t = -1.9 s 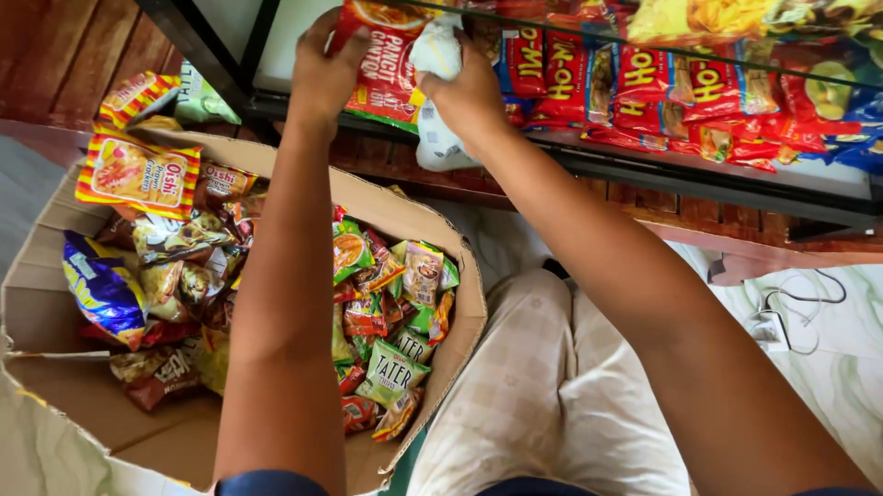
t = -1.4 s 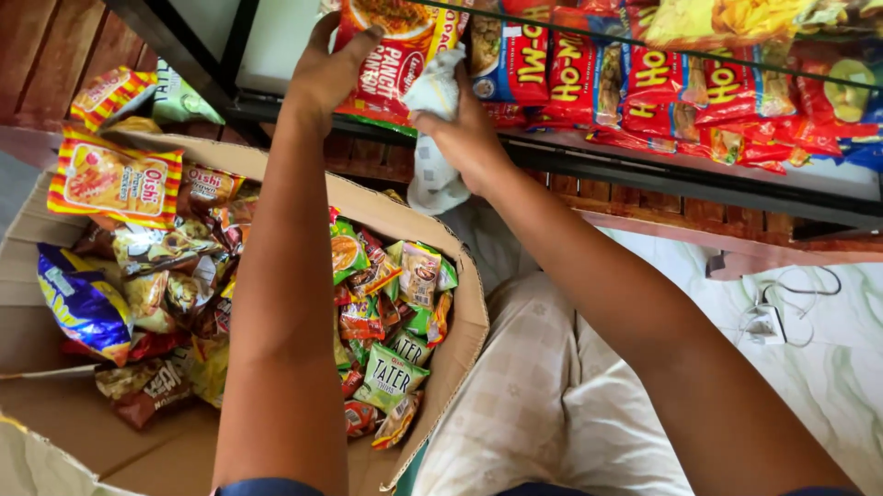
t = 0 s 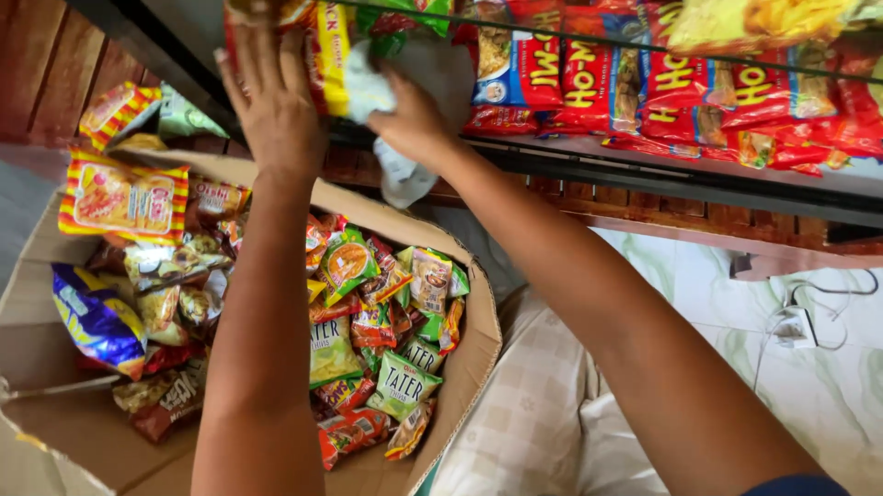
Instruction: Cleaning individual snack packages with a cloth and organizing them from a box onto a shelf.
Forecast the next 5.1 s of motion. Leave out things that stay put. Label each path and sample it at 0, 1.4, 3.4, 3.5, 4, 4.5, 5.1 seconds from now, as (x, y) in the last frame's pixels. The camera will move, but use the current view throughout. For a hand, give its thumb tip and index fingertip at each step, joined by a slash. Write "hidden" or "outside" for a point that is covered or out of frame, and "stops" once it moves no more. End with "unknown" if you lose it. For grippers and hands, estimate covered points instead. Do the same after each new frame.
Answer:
pale blue-white cloth: (384, 121) (405, 124) (354, 333) (335, 345) (322, 351) (339, 336) (300, 348)
red Pancit Canton noodle pack: (310, 55) (293, 51) hidden hidden hidden hidden hidden
light green Tater Thins bag: (328, 349) (328, 349) (328, 349) (328, 349) (328, 349) (289, 350) (323, 392)
left hand: (296, 87)/(281, 31) (284, 70)/(253, 9) unknown
right hand: (370, 123)/(365, 58) (405, 104)/(388, 50) (323, 290)/(325, 273) (303, 321)/(307, 293) (310, 352)/(311, 325) (330, 333)/(327, 311) (295, 387)/(274, 345)

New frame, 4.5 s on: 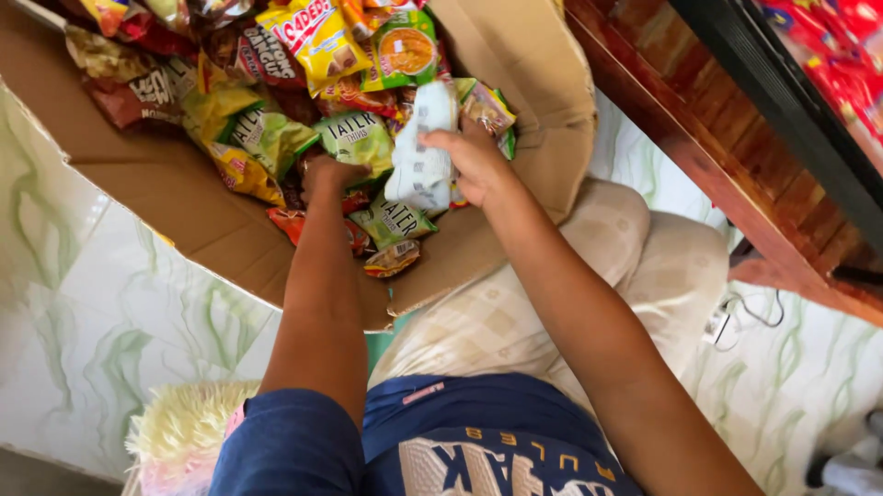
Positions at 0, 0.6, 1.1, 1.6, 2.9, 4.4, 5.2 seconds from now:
pale blue-white cloth: (424, 149) (467, 103) (652, 154) (676, 160) (691, 169) (862, 244) outside
light green Tater Thins bag: (356, 142) (455, 162) (705, 211) (768, 320) (710, 186) outside outside
left hand: (370, 167)/(327, 162) (450, 172)/(445, 132) (559, 238)/(540, 123) (615, 268)/(600, 208) (588, 172)/(566, 125) (685, 230)/(675, 178) outside
right hand: (422, 138)/(420, 119) (432, 144)/(456, 80) (642, 165)/(682, 121) (657, 170)/(689, 135) (738, 180)/(757, 131) outside/(865, 191) outside

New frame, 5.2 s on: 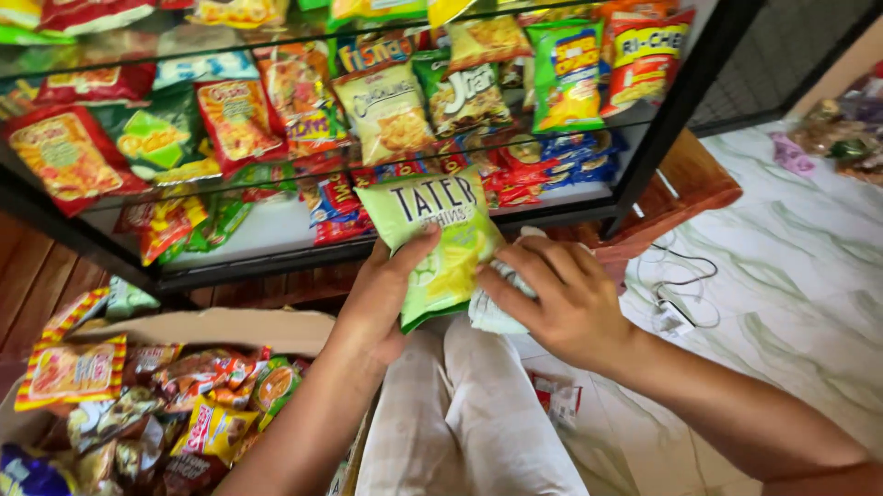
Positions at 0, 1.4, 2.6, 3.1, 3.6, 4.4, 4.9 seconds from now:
pale blue-white cloth: (508, 296) outside outside outside (338, 262) (287, 332) (243, 323)
light green Tater Thins bag: (435, 241) outside outside hidden hidden hidden hidden
green Pancit Canton noodle pack: (276, 386) hidden hidden hidden hidden (262, 341) (258, 369)
left hand: (431, 234)/(437, 219) outside outside outside unknown
right hand: (510, 299)/(483, 271) outside outside outside (307, 234)/(314, 212) (287, 331)/(282, 323) (252, 348)/(260, 337)

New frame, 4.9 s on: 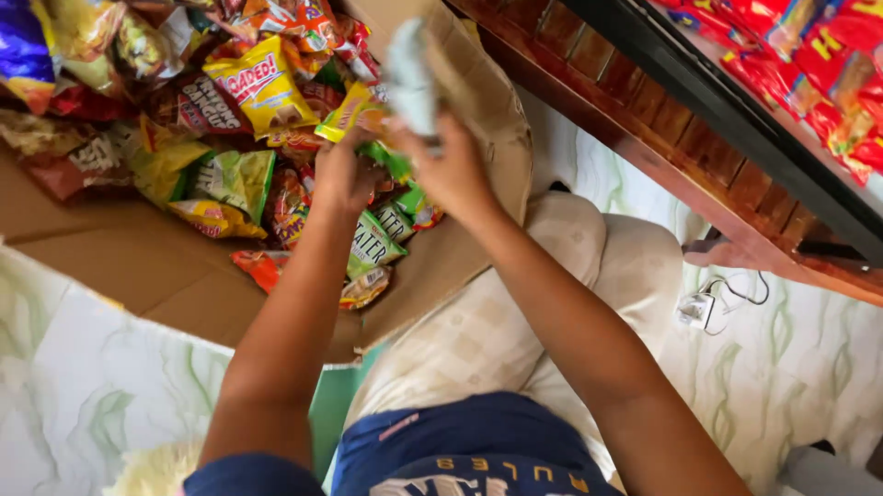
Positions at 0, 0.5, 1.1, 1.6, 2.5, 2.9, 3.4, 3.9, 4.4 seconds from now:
pale blue-white cloth: (411, 80) (469, 164) (542, 208) (529, 253) (492, 269) (548, 241) (538, 243) (497, 226) (529, 198)
green Pancit Canton noodle pack: (366, 127) (413, 234) (463, 274) (454, 284) (390, 208) (437, 244) (434, 232) (447, 276) (462, 192)
left hand: (358, 125)/(358, 114) (382, 254)/(392, 210) (476, 321)/(465, 266) (470, 342)/(464, 269) (434, 272)/(440, 236) (437, 293)/(440, 244) (442, 295)/(422, 248) (481, 325)/(473, 271) (445, 235)/(425, 180)
right hand: (402, 128)/(413, 114) (467, 129)/(464, 109) (574, 174)/(566, 153) (512, 245)/(545, 170) (485, 265)/(549, 227) (573, 194)/(551, 175) (545, 223)/(548, 197) (520, 233)/(521, 184) (542, 192)/(525, 166)

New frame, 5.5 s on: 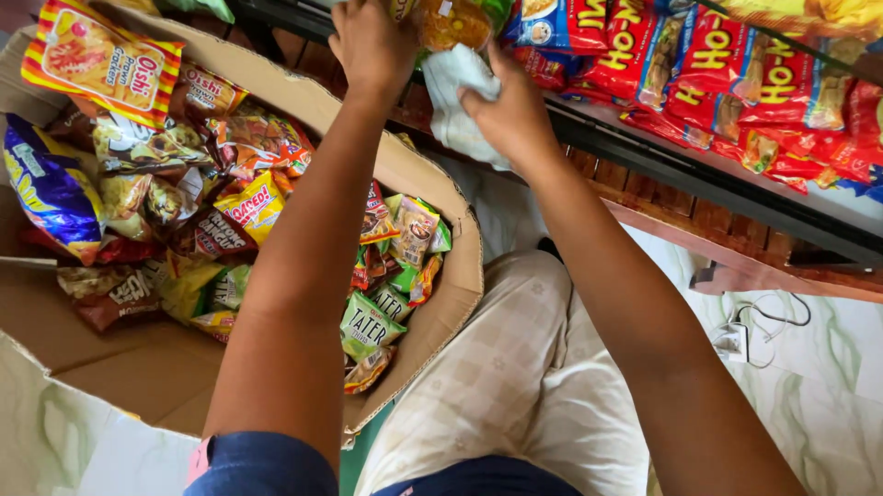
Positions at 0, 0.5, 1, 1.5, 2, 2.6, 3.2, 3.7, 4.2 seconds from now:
pale blue-white cloth: (459, 103) (461, 136) (394, 212) (313, 304) (325, 257) (333, 251) (281, 310) (373, 314) (414, 296)
green Pancit Canton noodle pack: (448, 23) (441, 39) hidden hidden hidden hidden hidden hidden hidden
yellow Loaded snack pack: (254, 207) (254, 207) (254, 207) (254, 207) (254, 207) (246, 174) (302, 233) (365, 311) (353, 292)
left hand: (408, 24)/(392, 0) (410, 52)/(414, 41) unknown
right hand: (460, 89)/(489, 37) (464, 118)/(470, 65) unknown

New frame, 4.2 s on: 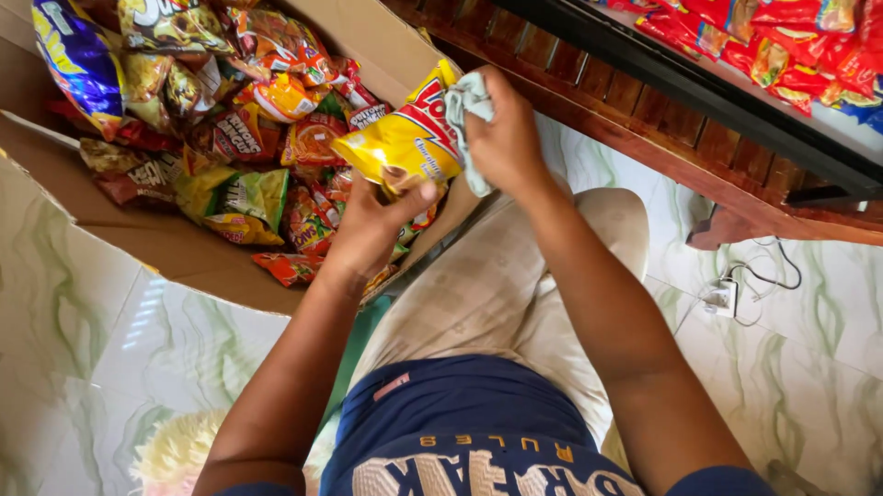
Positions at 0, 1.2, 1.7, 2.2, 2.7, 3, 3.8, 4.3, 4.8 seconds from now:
pale blue-white cloth: (469, 124) (444, 157) (450, 162) (425, 135) (478, 105) (481, 106) (479, 124) (471, 143) (493, 136)
yellow Loaded snack pack: (404, 141) (398, 161) (408, 167) (436, 215) (425, 150) (421, 149) (443, 170) (444, 167) (481, 192)
left hand: (429, 190)/(402, 136) (438, 189)/(401, 132) (436, 203)/(413, 147) (437, 220)/(419, 160) (418, 192)/(399, 136) (427, 194)/(410, 147) (446, 201)/(421, 147) (458, 199)/(405, 114) (469, 203)/(437, 135)
right hand: (474, 114)/(463, 88) (425, 137)/(432, 115) (427, 132)/(440, 118) (437, 135)/(460, 64) (458, 105)/(462, 93) (472, 100)/(484, 93) (478, 109)/(482, 93) (469, 134)/(484, 66) (495, 134)/(493, 100)

